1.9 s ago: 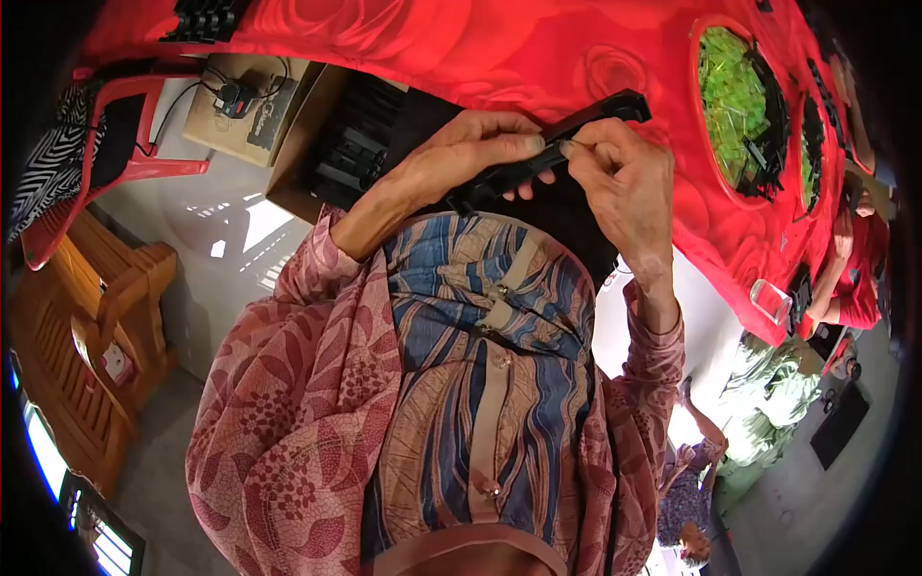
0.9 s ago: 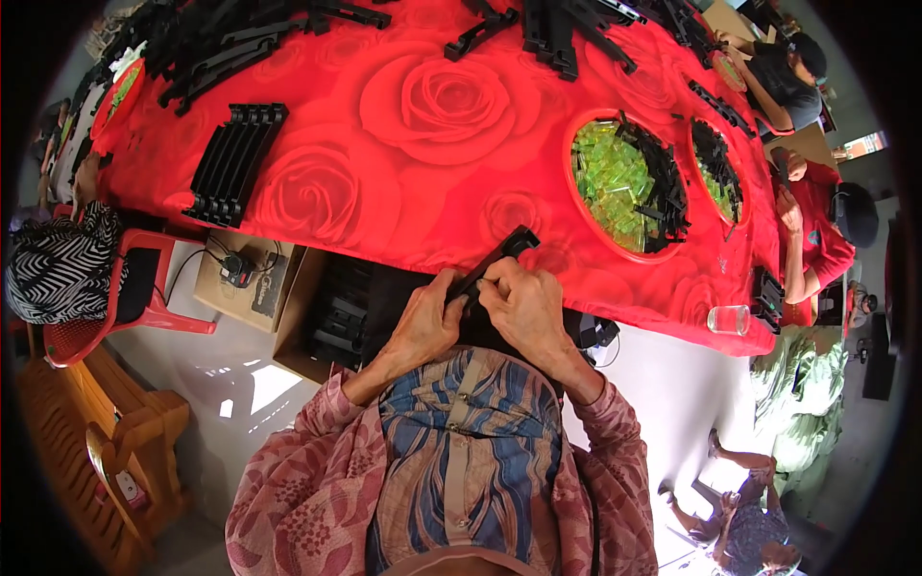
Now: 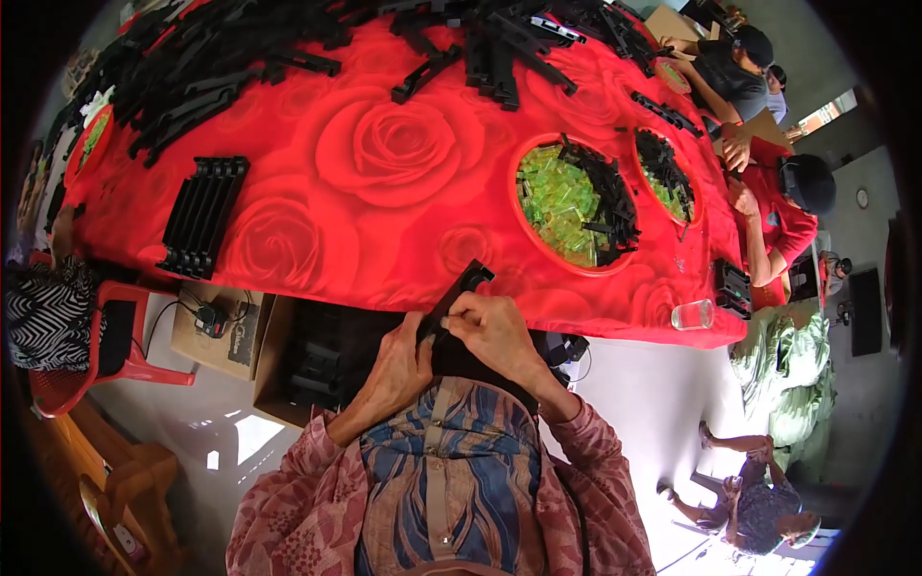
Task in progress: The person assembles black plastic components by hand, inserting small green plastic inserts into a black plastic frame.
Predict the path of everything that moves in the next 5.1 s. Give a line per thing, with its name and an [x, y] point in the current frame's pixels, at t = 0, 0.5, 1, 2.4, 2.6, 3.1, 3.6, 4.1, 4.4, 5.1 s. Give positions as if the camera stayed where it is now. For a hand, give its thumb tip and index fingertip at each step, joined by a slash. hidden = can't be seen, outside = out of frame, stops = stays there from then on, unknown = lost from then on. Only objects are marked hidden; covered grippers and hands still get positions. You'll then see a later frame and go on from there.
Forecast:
left hand: [427, 340]/[427, 315] [424, 342]/[424, 320] [438, 342]/[444, 318] [431, 350]/[446, 333] [433, 347]/[446, 334] [435, 346]/[446, 330] [432, 340]/[434, 328] [425, 336]/[424, 329] stops

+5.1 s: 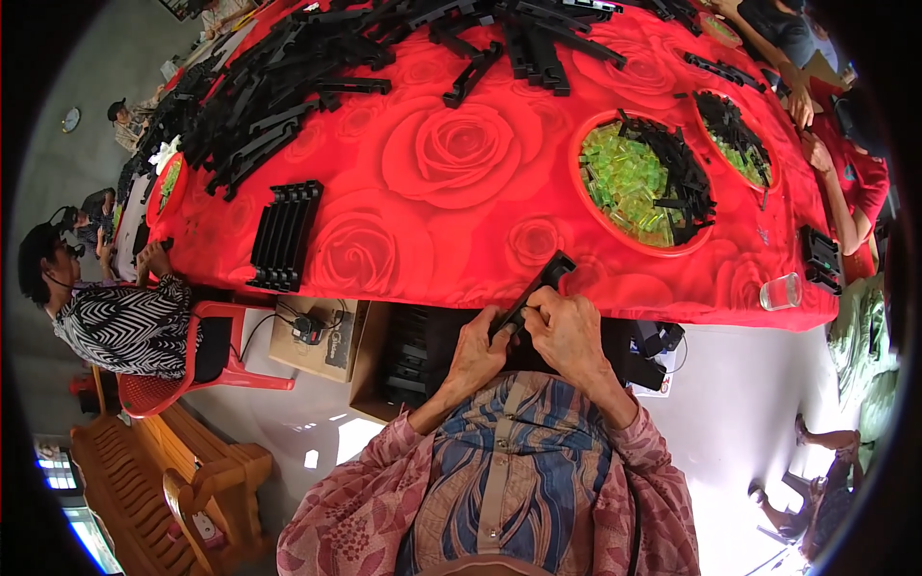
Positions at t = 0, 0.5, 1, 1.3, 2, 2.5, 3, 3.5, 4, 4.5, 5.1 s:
long black plastic frame: [523, 305] [523, 305] [525, 313] [526, 313] [531, 312] [535, 308] [535, 306] [529, 311] [536, 303] [526, 322] [520, 343]
left hand: [509, 325]/[507, 325] [512, 327]/[509, 328] [515, 345]/[524, 322] [513, 345]/[524, 322] [521, 331]/[512, 328] [524, 327]/[514, 323] [528, 326]/[520, 318] [525, 324]/[520, 312] [515, 318]/[515, 316] [508, 336]/[500, 325] [509, 352]/[500, 350]
right hand: [531, 308]/[537, 308] [533, 307]/[539, 307] [541, 306]/[543, 304] [542, 305]/[544, 304] [542, 309]/[548, 312] [546, 307]/[550, 306] [546, 306]/[549, 306] [540, 308]/[546, 310] [572, 292]/[575, 283] [552, 313]/[564, 276] [537, 343]/[549, 325]

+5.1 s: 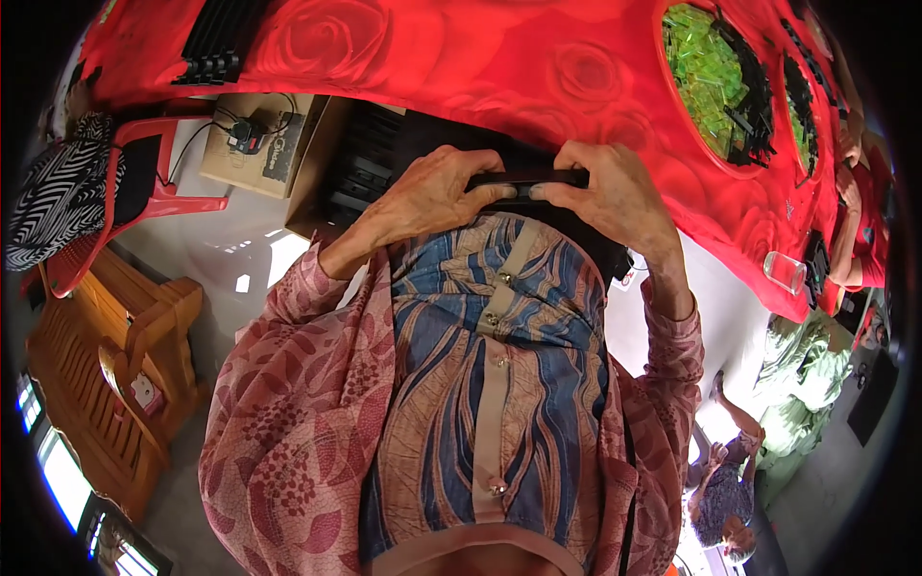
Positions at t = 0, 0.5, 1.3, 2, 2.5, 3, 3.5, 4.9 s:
long black plastic frame: [521, 184] [504, 208] [510, 206] [515, 215] [519, 220] [519, 215] [521, 220] [515, 210]
left hand: [507, 192]/[492, 185] [482, 209]/[481, 192] [497, 214]/[482, 198] [495, 225]/[489, 204] [502, 231]/[493, 213] [501, 232]/[494, 211] [507, 232]/[502, 213] [499, 221]/[502, 206]
right hand: [546, 192]/[563, 175] [524, 218]/[541, 205] [532, 216]/[531, 193] [531, 229]/[536, 214] [534, 232]/[532, 217] [543, 229]/[541, 209] [533, 237]/[531, 215] [534, 221]/[523, 205]

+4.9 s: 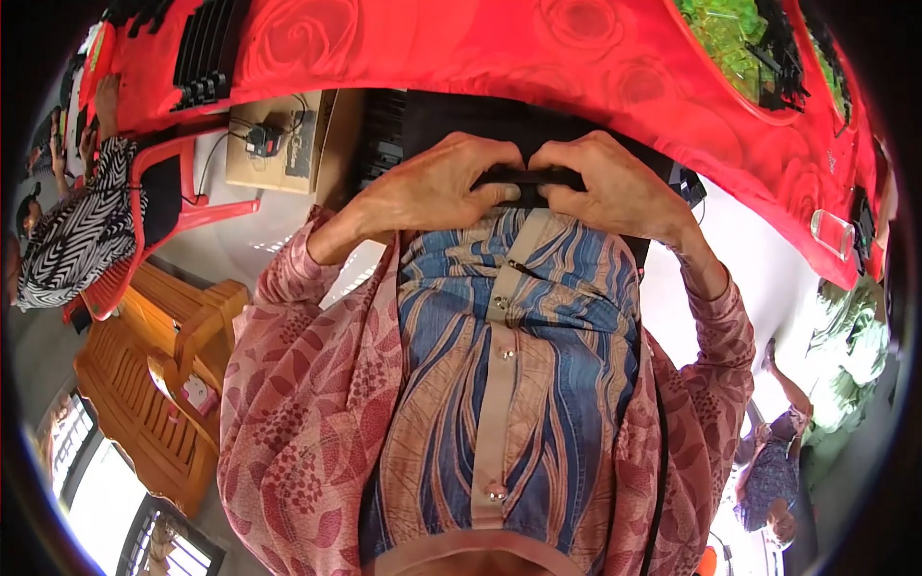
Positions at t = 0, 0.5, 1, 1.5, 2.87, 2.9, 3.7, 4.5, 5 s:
long black plastic frame: [529, 183] [527, 192] [533, 196] [549, 47] [594, 16] [602, 14] [500, 55] [472, 54] [469, 56]
left hand: [513, 197]/[515, 180] [511, 204]/[510, 188] [503, 201]/[504, 186] [546, 78]/[540, 74] [571, 88]/[542, 25] [573, 99]/[545, 33] outside outside outside
right hand: [550, 193]/[538, 176] [549, 200]/[540, 182] [550, 209]/[538, 184] [629, 51]/[646, 14] [611, 19]/outside [623, 17]/outside [520, 59]/[495, 39] [493, 73]/[478, 51] [491, 79]/[500, 100]

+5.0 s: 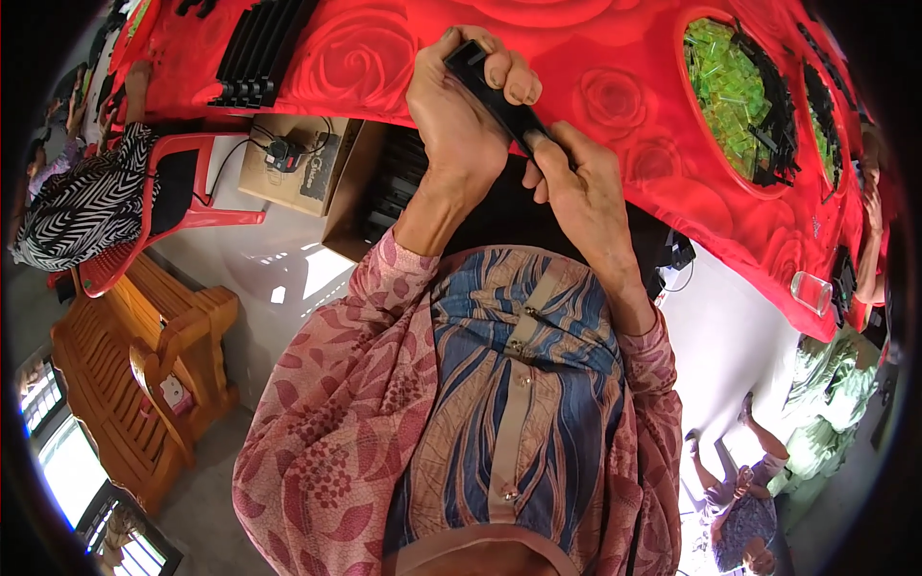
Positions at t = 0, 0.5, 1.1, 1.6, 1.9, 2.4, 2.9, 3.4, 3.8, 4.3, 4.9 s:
long black plastic frame: [519, 120] [512, 123] [501, 124] [498, 126] [501, 120] [512, 123] [508, 126] [509, 125] [569, 99] [557, 108] [536, 111]
left hand: [456, 33]/[484, 49] [435, 38]/[459, 49] [415, 32]/[448, 42] [412, 29]/[457, 45] [396, 32]/[470, 31] [402, 42]/[473, 43] [418, 43]/[484, 53] [423, 46]/[484, 60] [569, 112]/[567, 72] [558, 116]/[556, 90] [527, 121]/[525, 97]
right hand: [532, 141]/[534, 160] [528, 155]/[539, 125] [521, 204]/[515, 140] [521, 203]/[510, 138] [523, 199]/[514, 135] [536, 187]/[545, 156] [522, 197]/[524, 157] [527, 197]/[526, 141] [558, 177]/[580, 129] [505, 211]/[568, 126] [547, 177]/[559, 163]

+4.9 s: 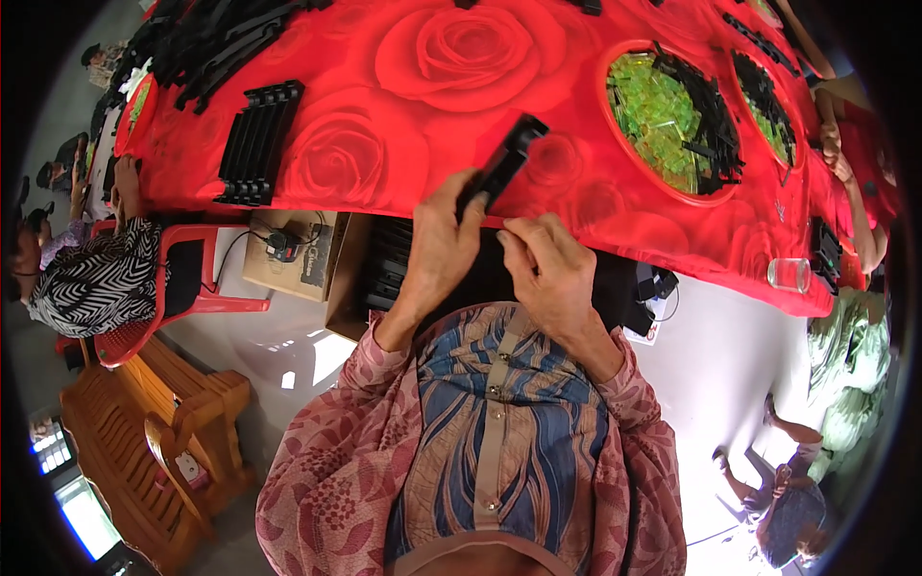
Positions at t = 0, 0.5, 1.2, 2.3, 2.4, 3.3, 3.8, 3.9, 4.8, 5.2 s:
long black plastic frame: [486, 187] [517, 235] [512, 229] [520, 214] [520, 212] [524, 222] [525, 223] [524, 223] [492, 181] [499, 182]
left hand: [479, 197]/[475, 176] [503, 245]/[503, 229] [507, 240]/[504, 246] [532, 245]/[521, 241] [533, 245]/[520, 241] [517, 237]/[507, 230] [522, 235]/[509, 235] [522, 236]/[509, 238] [491, 188]/[502, 189] [493, 188]/[493, 178]
right hand: [501, 243]/[507, 229] [527, 231]/[528, 221] [546, 226]/[545, 207] [518, 252]/[516, 223] [517, 249]/[517, 215] [541, 216]/[537, 199] [538, 219]/[531, 200] [522, 235]/[521, 214] [547, 225]/[550, 213] [497, 262]/[518, 219]

